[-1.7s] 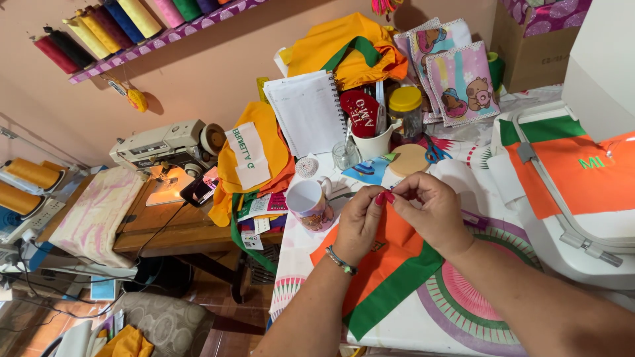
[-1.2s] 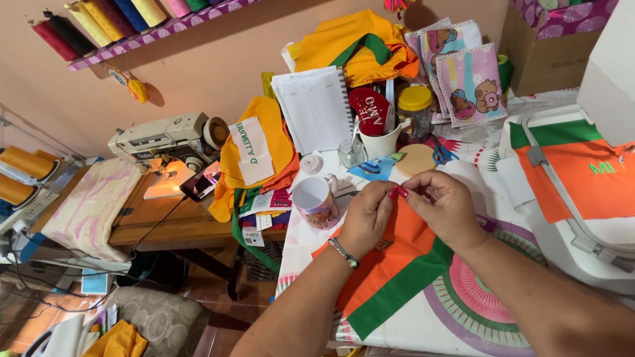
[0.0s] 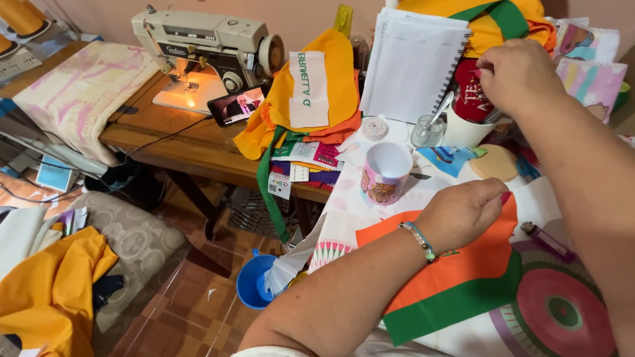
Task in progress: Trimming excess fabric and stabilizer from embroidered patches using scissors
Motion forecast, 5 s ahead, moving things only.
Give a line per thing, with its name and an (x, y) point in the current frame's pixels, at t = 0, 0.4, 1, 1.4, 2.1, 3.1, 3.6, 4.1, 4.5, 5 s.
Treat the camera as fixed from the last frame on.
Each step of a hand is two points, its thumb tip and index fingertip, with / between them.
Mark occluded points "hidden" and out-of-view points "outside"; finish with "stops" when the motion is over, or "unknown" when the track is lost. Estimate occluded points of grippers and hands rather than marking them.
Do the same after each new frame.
orange and green fabric embroidered TEO: (449, 264) (446, 264) (452, 262) (461, 263) (471, 270) (468, 274) (477, 274) (477, 274) (487, 273) (491, 272)
left hand: (496, 199)/(498, 204) (495, 198)/(498, 201) (490, 193)/(497, 197) (493, 194)/(504, 194) (506, 191)/(512, 204) (493, 198)/(495, 207) (516, 199)/(520, 201) (503, 203)/(505, 207) (507, 200)/(521, 199) (511, 197)/(521, 197)
right hand: (482, 71)/(481, 64) (474, 76)/(472, 64) (480, 67)/(483, 66) (523, 167)/(531, 169) (535, 198)/(531, 190) (504, 201)/(506, 198) (518, 195)/(517, 194) (527, 197)/(531, 190) (532, 190)/(534, 184) (530, 190)/(531, 182)

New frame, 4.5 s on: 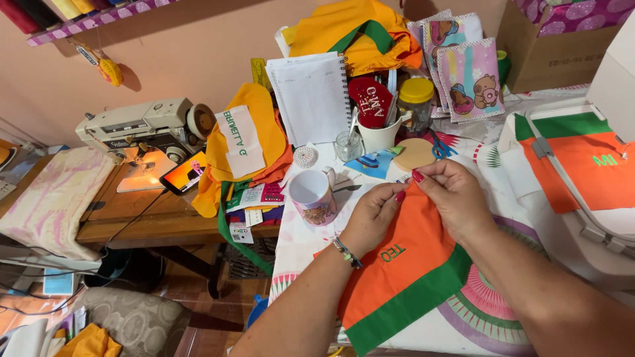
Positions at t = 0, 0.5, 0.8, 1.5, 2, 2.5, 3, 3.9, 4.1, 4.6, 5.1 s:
orange and green fabric embroidered TEO: (402, 261) (401, 260) (403, 259) (396, 264) (394, 266) (393, 264) (393, 263) (384, 262) (389, 254) (415, 236) (410, 237)
left hand: (397, 192)/(409, 186) (396, 189)/(406, 185) (392, 188)/(406, 183) (400, 195)/(402, 198) (405, 203)/(411, 205) (398, 195)/(405, 199) (401, 198)/(407, 202) (393, 187)/(399, 187) (401, 189)/(403, 177) (398, 196)/(385, 174) (398, 191)/(394, 176)
right hand: (416, 176)/(418, 170) (410, 177)/(410, 170) (410, 179)/(408, 161) (408, 203)/(405, 182) (413, 205)/(410, 193) (418, 183)/(409, 185) (418, 184)/(411, 186) (405, 191)/(400, 181) (416, 179)/(415, 166) (440, 153)/(440, 150) (445, 155)/(446, 154)

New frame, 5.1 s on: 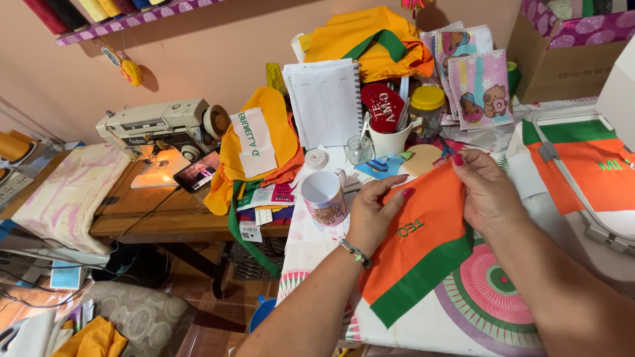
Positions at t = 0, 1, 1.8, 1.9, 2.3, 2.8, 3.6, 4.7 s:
orange and green fabric embroidered TEO: (418, 238) (405, 237) (399, 238) (400, 238) (404, 244) (406, 262) (415, 267) (426, 259)
left hand: (408, 193)/(404, 178) (393, 189)/(398, 191) (390, 189)/(395, 192) (392, 189)/(395, 192) (397, 194)/(400, 195) (406, 205)/(413, 211) (417, 217)/(420, 222) (407, 214)/(417, 200)
right hand: (455, 159)/(455, 158) (397, 90)/(392, 84) (366, 87)/(365, 83) (366, 85)/(368, 86) (394, 157)/(386, 146) (427, 201)/(426, 202) (428, 211)/(428, 213) (439, 209)/(430, 193)

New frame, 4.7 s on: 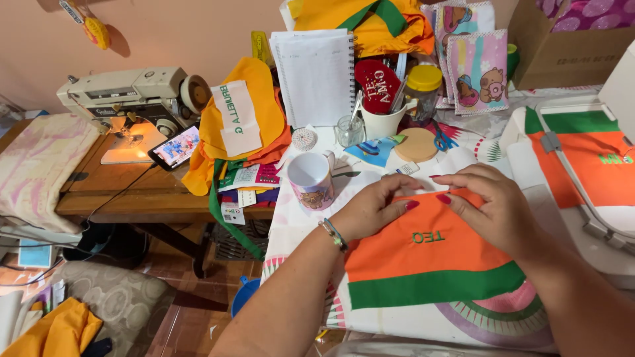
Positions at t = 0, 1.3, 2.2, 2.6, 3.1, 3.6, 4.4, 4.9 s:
orange and green fabric embroidered TEO: (430, 249) (407, 230) (405, 229) (409, 229) (418, 246) (429, 242) stops
left hand: (412, 202)/(422, 188) (391, 186)/(393, 186) (389, 185)/(392, 187) (393, 187)/(394, 189) (410, 203)/(414, 198) (405, 197)/(412, 192) (401, 192)/(403, 203) (406, 196)/(408, 203)
right hand: (447, 197)/(438, 181) (362, 70)/(357, 67) (355, 68)/(357, 66) (362, 42)/(360, 40) (415, 192)/(412, 192) (425, 184)/(425, 184) (421, 188)/(419, 188) (421, 195)/(420, 195)

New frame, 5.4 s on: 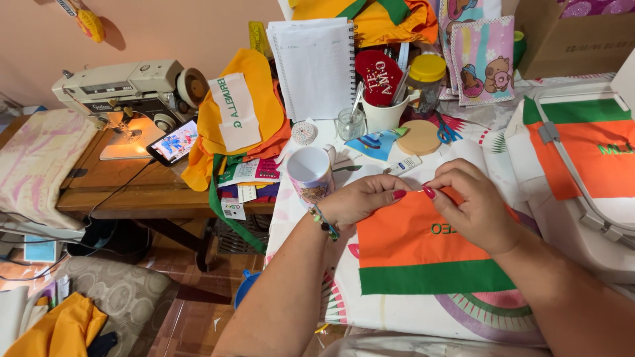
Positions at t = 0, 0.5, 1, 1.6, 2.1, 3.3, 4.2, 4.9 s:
orange and green fabric embroidered TEO: (439, 241) (439, 241) (447, 229) (448, 230) (447, 228) (453, 239) (453, 245) (457, 244)
left hand: (403, 193)/(413, 195) (403, 194)/(415, 199) (401, 182)/(405, 164) (398, 182)/(401, 172) (399, 185)/(399, 179) (406, 184)/(414, 182) (418, 196)/(418, 189) (415, 207)/(406, 184)
right hand: (430, 189)/(429, 184) (429, 197)/(426, 194) (441, 181)/(439, 174) (431, 182)/(428, 178) (416, 184)/(413, 178) (421, 192)/(419, 186) (420, 198)/(424, 191) (419, 203)/(417, 196)

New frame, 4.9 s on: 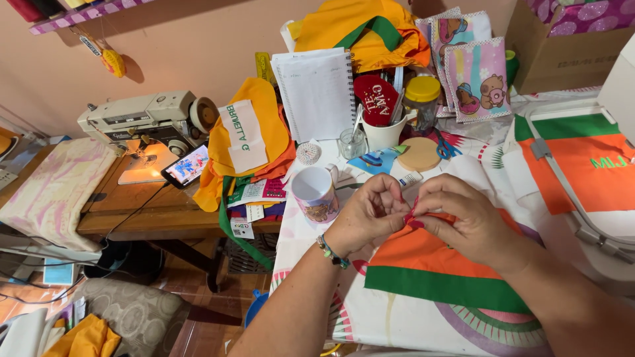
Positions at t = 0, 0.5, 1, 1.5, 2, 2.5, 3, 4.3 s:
orange and green fabric embroidered TEO: (454, 256) (456, 257) (466, 259) (444, 262) (435, 267) (414, 266) (405, 264) (399, 266)
left hand: (413, 221)/(403, 198) (414, 214)/(411, 198) (390, 242)/(412, 210) (417, 210)/(426, 203) (407, 205)/(415, 198) (389, 194)/(399, 186) (394, 192)/(405, 192) (379, 185)/(391, 193)
right hand: (416, 216)/(412, 210) (419, 217)/(418, 212) (462, 187)/(469, 182) (433, 199)/(437, 197) (426, 209)/(427, 195) (413, 200)/(410, 175) (380, 86)/(374, 75) (371, 95)/(372, 91)

